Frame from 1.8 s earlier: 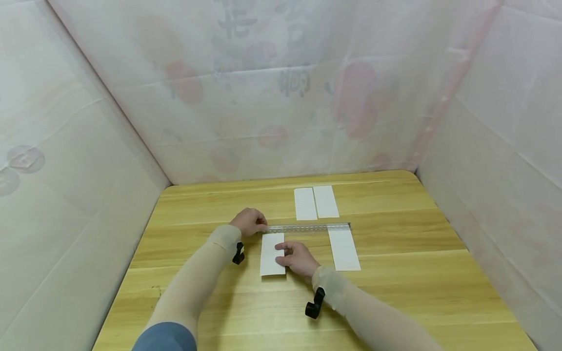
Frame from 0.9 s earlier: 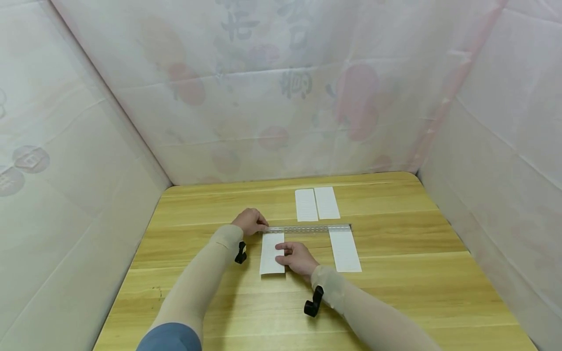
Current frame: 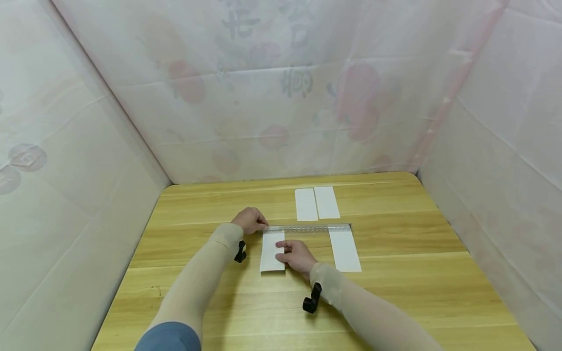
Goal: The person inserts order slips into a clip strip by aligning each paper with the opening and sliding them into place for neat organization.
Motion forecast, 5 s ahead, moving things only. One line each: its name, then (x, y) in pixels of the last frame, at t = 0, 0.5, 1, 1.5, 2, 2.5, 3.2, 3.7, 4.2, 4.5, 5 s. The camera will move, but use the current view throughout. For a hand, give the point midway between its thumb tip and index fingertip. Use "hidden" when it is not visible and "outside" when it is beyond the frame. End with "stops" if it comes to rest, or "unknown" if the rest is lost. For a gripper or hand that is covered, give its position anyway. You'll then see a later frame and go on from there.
right hand: (283, 252) (283, 251) (291, 250) (289, 261) (290, 262) (289, 261) (289, 258) (289, 255) stops

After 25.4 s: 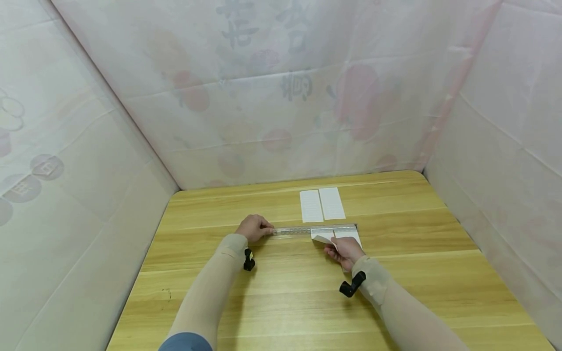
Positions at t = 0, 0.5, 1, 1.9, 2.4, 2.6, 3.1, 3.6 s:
white paper order slip: (322, 236) (324, 244) (326, 249) stops
right hand: (338, 242) (340, 241) (348, 254) (330, 274) (330, 268) (330, 266) (336, 249) (370, 223)

